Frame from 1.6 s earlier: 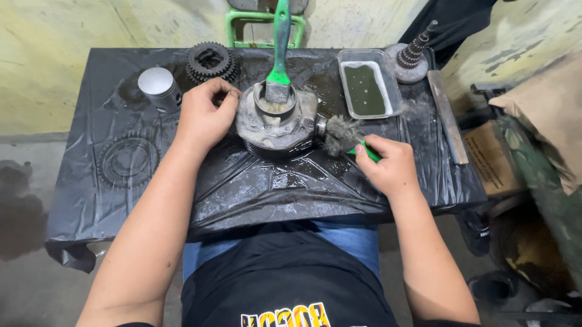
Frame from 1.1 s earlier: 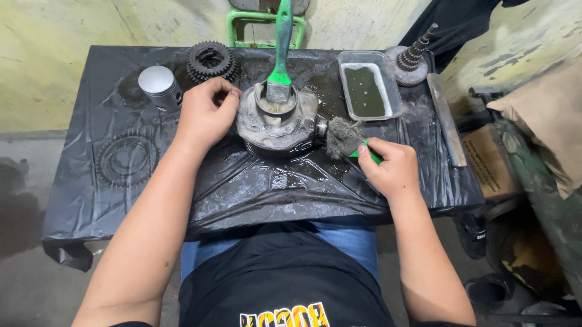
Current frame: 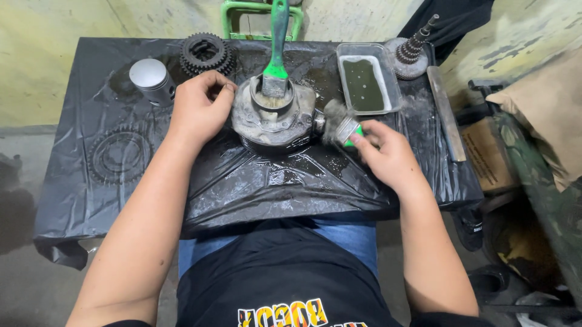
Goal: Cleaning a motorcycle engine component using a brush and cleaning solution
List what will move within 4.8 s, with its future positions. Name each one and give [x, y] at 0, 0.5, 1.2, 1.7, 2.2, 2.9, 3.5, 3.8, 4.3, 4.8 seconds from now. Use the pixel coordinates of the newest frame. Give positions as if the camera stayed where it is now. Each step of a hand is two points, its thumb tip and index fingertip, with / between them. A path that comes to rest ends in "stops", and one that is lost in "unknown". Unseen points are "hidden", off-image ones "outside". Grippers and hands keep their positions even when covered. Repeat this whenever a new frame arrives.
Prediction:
right hand: [355, 139]/[353, 130] [361, 140]/[359, 139] [364, 151]/[359, 136] [362, 148]/[358, 136] [360, 140]/[355, 127] [359, 135]/[356, 126] [355, 139]/[348, 127] [355, 141]/[349, 130] [365, 130]/[346, 127] [345, 126]/[362, 147]

